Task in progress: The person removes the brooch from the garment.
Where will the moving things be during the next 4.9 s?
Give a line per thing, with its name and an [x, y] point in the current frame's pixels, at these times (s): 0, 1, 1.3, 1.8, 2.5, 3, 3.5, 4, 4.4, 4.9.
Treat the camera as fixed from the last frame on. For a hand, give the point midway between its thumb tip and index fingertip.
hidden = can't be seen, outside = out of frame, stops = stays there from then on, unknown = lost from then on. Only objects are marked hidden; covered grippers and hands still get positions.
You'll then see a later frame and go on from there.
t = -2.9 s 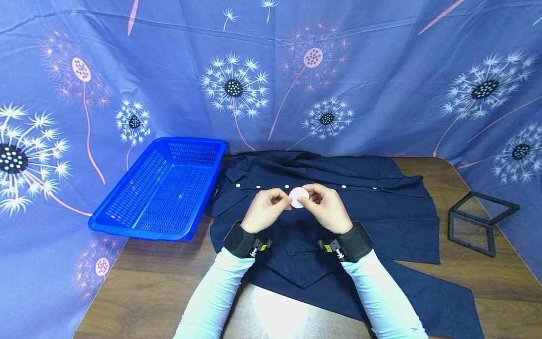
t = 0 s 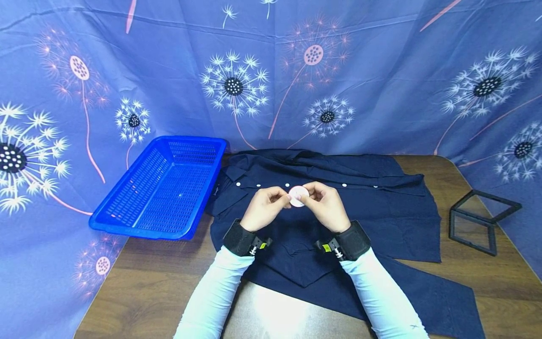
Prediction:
round red pin badge: [298, 196] [297, 196] [297, 195] [296, 195] [292, 193] [294, 194] [294, 195] [294, 195] [297, 195] [316, 187]
left hand: [296, 200] [295, 199] [295, 199] [293, 198] [290, 195] [292, 196] [291, 196] [291, 195] [291, 196] [282, 195]
right hand: [305, 194] [304, 192] [306, 189] [316, 185] [314, 192] [308, 197] [308, 199] [308, 199] [311, 197] [329, 188]

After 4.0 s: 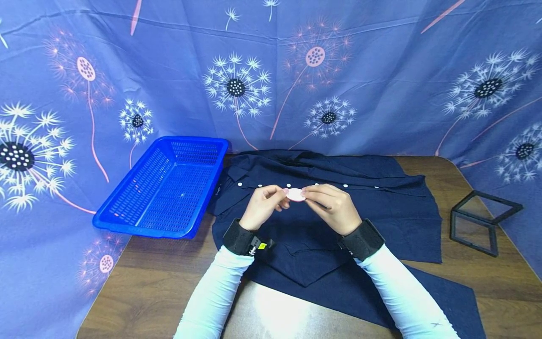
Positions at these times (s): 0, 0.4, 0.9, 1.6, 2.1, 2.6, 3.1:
round red pin badge: [296, 195] [298, 195] [317, 186] [360, 182] [392, 181] [422, 188] [446, 198]
left hand: [293, 195] [292, 196] [284, 195] [272, 198] [267, 205] [266, 213] [265, 221]
right hand: [309, 198] [312, 197] [330, 188] [375, 183] [409, 182] [439, 189] [466, 199]

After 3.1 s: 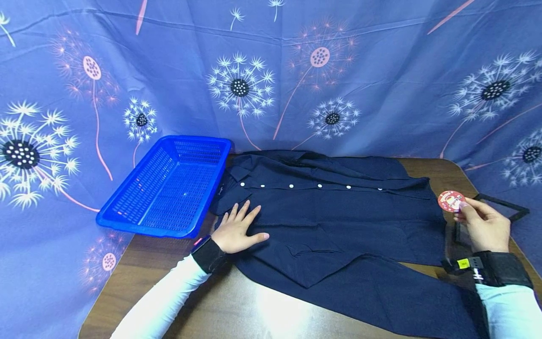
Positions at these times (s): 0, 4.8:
round red pin badge: [451, 201] [478, 236]
right hand: [472, 203] [517, 199]

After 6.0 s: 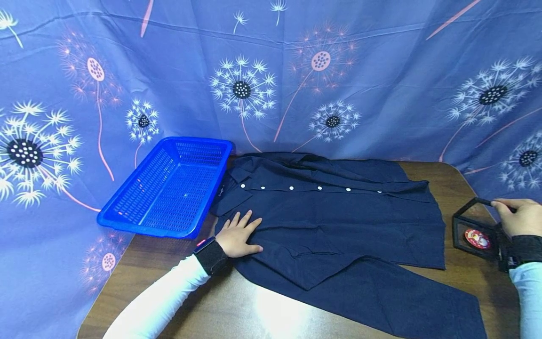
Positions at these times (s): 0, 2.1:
right hand: [512, 203] [504, 223]

